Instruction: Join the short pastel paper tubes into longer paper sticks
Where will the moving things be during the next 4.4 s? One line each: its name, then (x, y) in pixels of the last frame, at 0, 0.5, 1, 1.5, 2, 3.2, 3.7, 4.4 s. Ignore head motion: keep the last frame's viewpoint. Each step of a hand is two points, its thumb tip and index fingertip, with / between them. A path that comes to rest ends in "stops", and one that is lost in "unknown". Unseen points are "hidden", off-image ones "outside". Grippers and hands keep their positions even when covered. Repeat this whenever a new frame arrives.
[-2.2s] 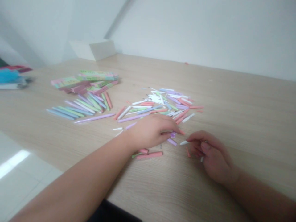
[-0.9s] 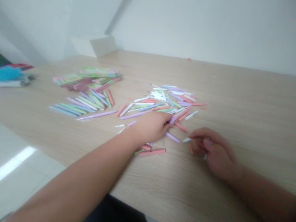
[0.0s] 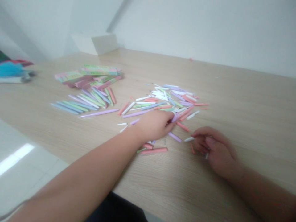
wide purple paper tube: (175, 118) (175, 119) (175, 118) (173, 116) (178, 132) (175, 129) (159, 115) (158, 118)
thin purple paper tube: (207, 156) (207, 155) (181, 174) (184, 168) (183, 160) hidden hidden hidden
left hand: (175, 122)/(169, 123) (174, 126)/(171, 126) (176, 126)/(171, 126) (171, 124)/(170, 125) (173, 138)/(180, 137) (172, 130)/(176, 132) (158, 113)/(155, 115) (157, 90)/(159, 87)
right hand: (204, 136)/(195, 135) (203, 136)/(194, 135) (188, 167)/(192, 171) (182, 171)/(189, 175) (185, 163)/(189, 169) unknown

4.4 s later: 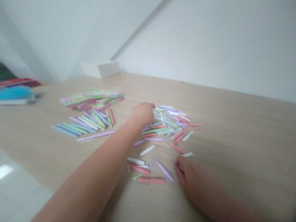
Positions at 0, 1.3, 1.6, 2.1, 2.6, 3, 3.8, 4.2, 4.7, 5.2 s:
left hand: (153, 112)/(155, 109) (174, 109)/(176, 105) (174, 114)/(176, 113) (165, 115)/(166, 111) (165, 115)/(165, 115) (169, 117)/(169, 115) (176, 116)/(174, 110) (174, 118)/(174, 107) (175, 117)/(176, 112) (175, 113)/(179, 110)

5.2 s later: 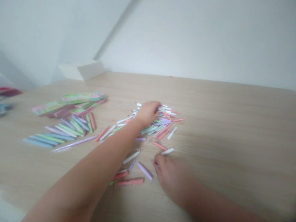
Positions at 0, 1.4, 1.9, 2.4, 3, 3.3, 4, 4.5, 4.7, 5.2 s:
small lilac paper tube: hidden hidden (150, 139) (153, 149) (154, 149) (154, 150) (153, 150) (156, 155) (158, 154) (158, 157)
left hand: (158, 110)/(162, 106) (172, 100)/(169, 99) (149, 135)/(147, 138) (150, 148)/(152, 148) (150, 149)/(152, 149) (152, 148)/(152, 149) (152, 149)/(152, 150) (155, 156)/(156, 156) (156, 157)/(157, 158) (156, 163)/(155, 161)
right hand: (158, 164)/(159, 166) (160, 167)/(158, 168) (159, 161)/(160, 162) (161, 159)/(159, 157) (163, 155)/(161, 155) (162, 155)/(161, 155) (162, 155)/(161, 156) (162, 155)/(162, 155) (162, 155)/(162, 155) (160, 159)/(160, 160)

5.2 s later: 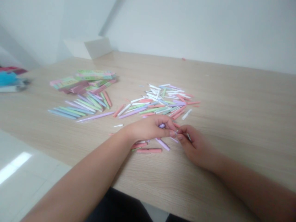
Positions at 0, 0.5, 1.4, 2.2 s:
small lilac paper tube: (177, 131) (176, 126) (184, 123) (182, 123)
left hand: (177, 135)/(175, 134) (172, 117)/(175, 118) (171, 114)/(168, 116) (187, 129)/(180, 134)
right hand: (177, 134)/(177, 135) (178, 129)/(178, 132) (185, 127)/(183, 129) (181, 128)/(181, 127)

